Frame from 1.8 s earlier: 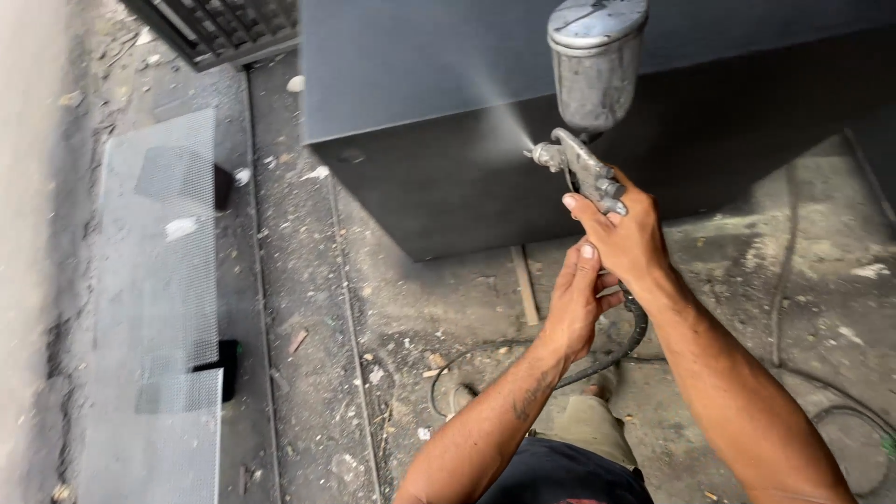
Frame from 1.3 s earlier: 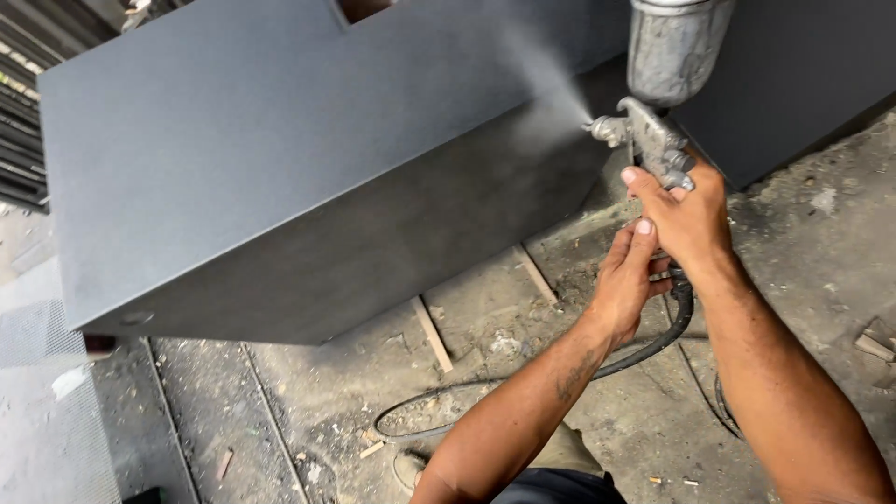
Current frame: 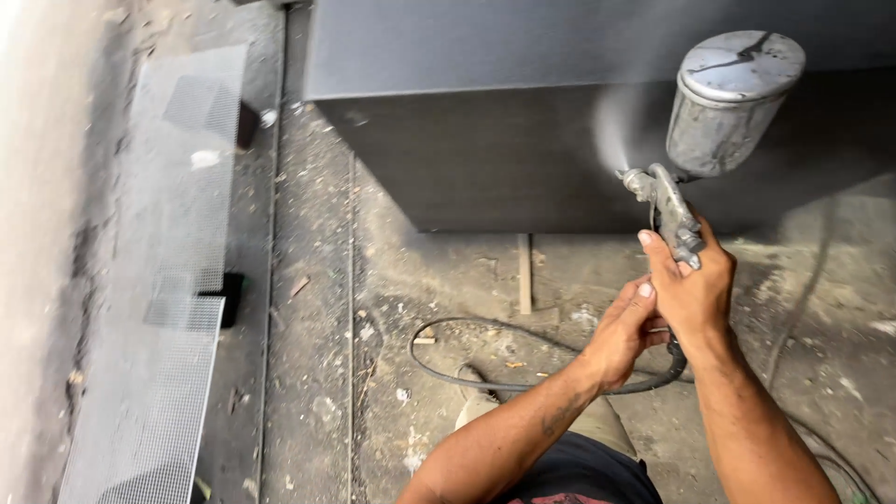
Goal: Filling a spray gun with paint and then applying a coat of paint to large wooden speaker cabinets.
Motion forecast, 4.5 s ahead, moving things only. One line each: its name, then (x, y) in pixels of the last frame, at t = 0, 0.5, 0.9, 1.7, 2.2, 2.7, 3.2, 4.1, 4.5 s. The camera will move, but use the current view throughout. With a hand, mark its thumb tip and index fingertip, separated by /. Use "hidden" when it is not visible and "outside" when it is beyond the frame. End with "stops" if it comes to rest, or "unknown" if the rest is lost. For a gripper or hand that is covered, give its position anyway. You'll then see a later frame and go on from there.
metal spray gun with paint cup: (682, 179) (370, 185) (336, 197) (835, 228) outside outside (586, 220) (399, 222) (592, 228)
black air hose: (637, 386) (420, 369) (398, 370) (770, 405) outside (822, 386) (583, 381) (434, 357) (512, 371)
left hand: (651, 287)/(666, 281) (386, 273)/(419, 259) (340, 280)/(391, 263) (793, 315)/(809, 316) outside (888, 298)/outside (577, 308)/(598, 299) (395, 289)/(438, 277) (583, 309)/(603, 301)
right hand: (652, 236)/(671, 211) (357, 241)/(368, 206) (342, 251)/(343, 215) (790, 271)/(818, 250) outside (890, 262)/outside (570, 266)/(589, 230) (405, 271)/(407, 238) (576, 272)/(592, 245)

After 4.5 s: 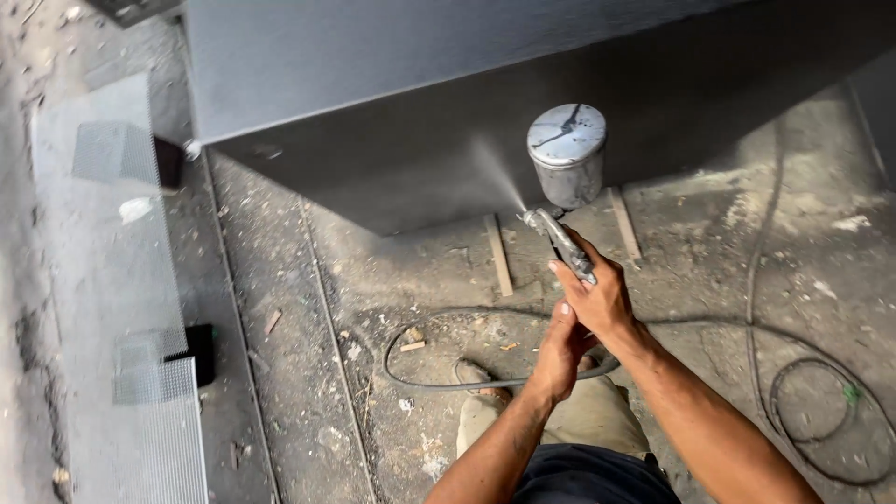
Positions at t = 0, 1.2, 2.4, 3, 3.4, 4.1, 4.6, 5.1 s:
metal spray gun with paint cup: (560, 214) outside (331, 260) (455, 240) (665, 215) outside (772, 202) (510, 241)
black air hose: (511, 384) (734, 304) (347, 408) (448, 366) (608, 334) (759, 300) (654, 323) (491, 360)
left hand: (569, 302)/(588, 285) (895, 214)/outside (355, 326)/(376, 303) (477, 311)/(487, 289) (672, 293)/(677, 278) (891, 247)/(872, 251) (760, 268)/(748, 266) (525, 314)/(528, 295)
right hand: (553, 265)/(563, 232) outside (346, 304)/(340, 272) (464, 284)/(465, 254) (658, 258)/(672, 228) (882, 218)/outside (753, 243)/(770, 228) (513, 283)/(520, 256)

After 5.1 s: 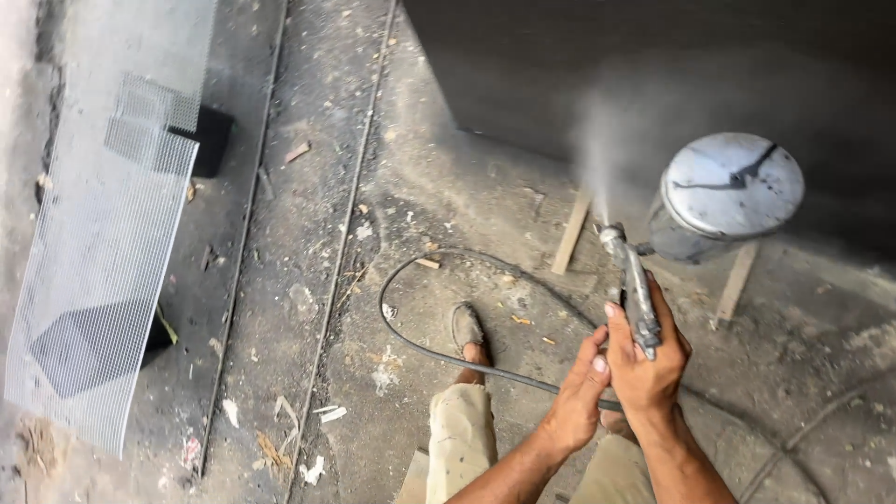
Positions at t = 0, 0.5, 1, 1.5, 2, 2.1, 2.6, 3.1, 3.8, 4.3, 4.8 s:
metal spray gun with paint cup: (648, 252) (435, 159) (608, 241) (861, 369) outside outside (875, 355) (595, 237) (496, 192) (727, 296) outside
black air hose: (518, 379) (395, 309) (521, 335) (704, 408) (815, 441) (827, 439) (691, 385) (500, 320) (444, 295) (601, 353) (747, 399)
left hand: (604, 362)/(612, 328) (442, 258)/(458, 230) (583, 328)/(598, 307) (808, 438)/(804, 416) outside outside (824, 405)/(800, 391) (561, 309)/(569, 293) (487, 271)/(501, 252) (681, 355)/(679, 343) (875, 414)/(847, 407)
right hand: (613, 308)/(649, 282) (431, 215)/(440, 179) (587, 287)/(613, 261) (809, 401)/(850, 390) outside outside (823, 379)/(864, 377) (571, 274)/(598, 258) (487, 231)/(499, 205) (691, 327)/(720, 317) (876, 393)/outside

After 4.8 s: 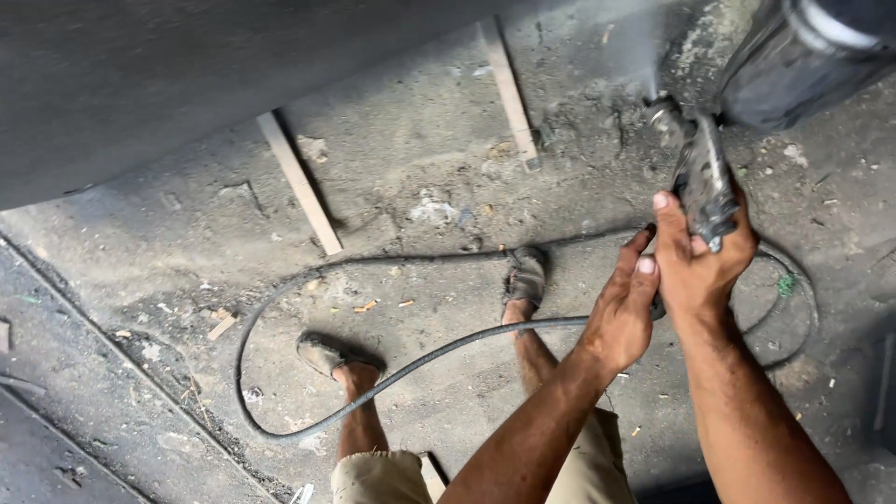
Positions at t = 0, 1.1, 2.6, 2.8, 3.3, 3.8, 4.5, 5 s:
metal spray gun with paint cup: (714, 137) (295, 225) (324, 203) (463, 165) (709, 75) (548, 109) (78, 276) (48, 299)
black air hose: (518, 326) (274, 412) (297, 395) (379, 365) (522, 275) (440, 305) (163, 443) (116, 458)
left hand: (648, 259)/(644, 232) (310, 348)/(342, 304) (338, 316)/(363, 281) (451, 279)/(469, 251) (648, 167)/(655, 158) (516, 208)/(532, 192) (136, 355)/(178, 315) (75, 358)/(104, 318)
right hand: (660, 196)/(698, 174) (305, 283)/(317, 251) (331, 260)/(337, 226) (450, 218)/(468, 191) (673, 111)/(702, 89) (536, 155)/(558, 133) (109, 307)/(90, 284) (60, 312)/(30, 290)

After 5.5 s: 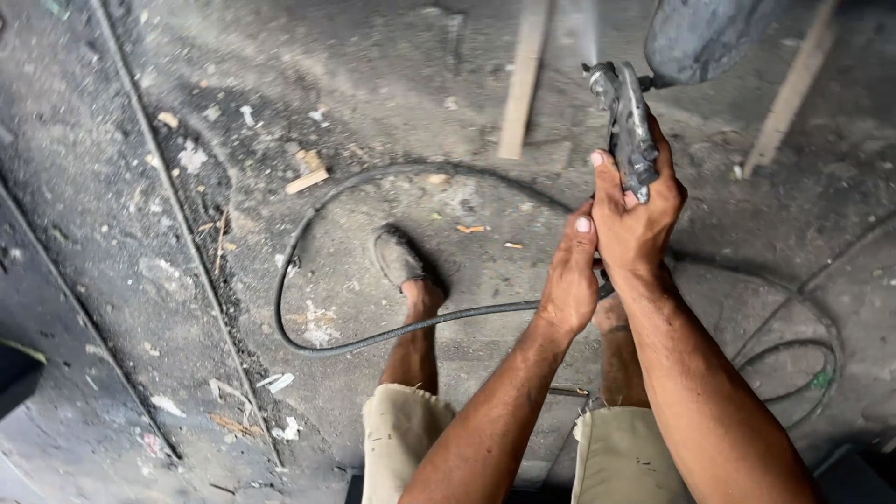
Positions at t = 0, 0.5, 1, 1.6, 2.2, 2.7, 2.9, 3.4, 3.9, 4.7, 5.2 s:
metal spray gun with paint cup: (634, 101) outside outside (606, 104) (272, 79) (703, 127) (748, 148) (269, 211) outside hidden hidden
black air hose: (476, 311) (728, 320) (808, 311) (464, 331) (275, 344) (466, 336) (474, 335) outside outside hidden outside
left hand: (585, 214)/(594, 195) outside/(883, 247) outside (558, 220)/(564, 203) (286, 193)/(332, 157) (606, 223)/(627, 233) (624, 244)/(630, 229) (366, 411)/(399, 337) outside unknown
right hand: (601, 151)/(641, 114) outside outside (576, 152)/(605, 129) (272, 116)/(272, 58) (647, 164)/(678, 151) (679, 178)/(723, 167) (316, 350)/(321, 270) outside unknown

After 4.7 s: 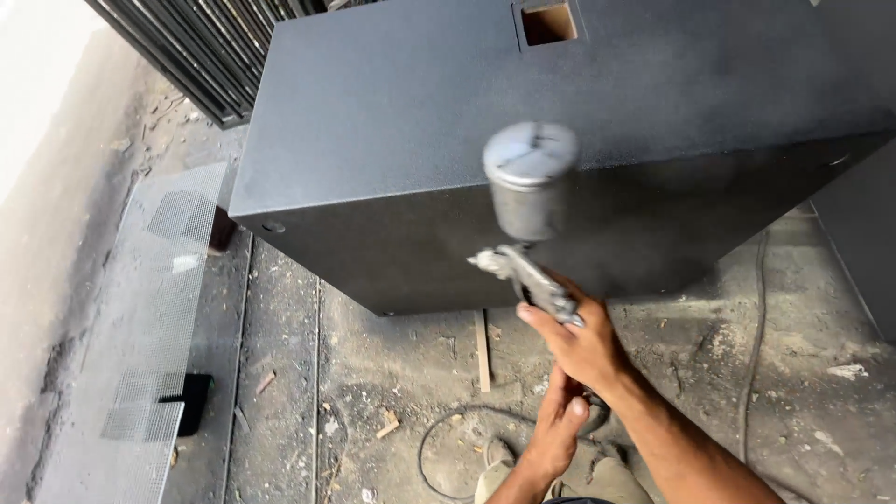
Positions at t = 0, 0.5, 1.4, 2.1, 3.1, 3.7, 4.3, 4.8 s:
metal spray gun with paint cup: (525, 252) (681, 154) (833, 129) (243, 180) (561, 107) outside (654, 90) (297, 118)
black air hose: (504, 413) (626, 428) (692, 444) (423, 459) (552, 471) (721, 374) (566, 401) (426, 422)
left hand: (588, 403)/(593, 357) (542, 452)/(529, 456) (472, 444)/(456, 451) (267, 470)/(260, 495) (393, 415)/(362, 425) (514, 387)/(492, 377) (386, 382)/(358, 382) (285, 400)/(267, 417)
right hand: (527, 312)/(528, 290) (649, 218)/(648, 231) (795, 171)/(796, 201) (248, 218)/(249, 198) (545, 147)/(558, 146) outside (635, 119)/(649, 122) (298, 156)/(305, 139)

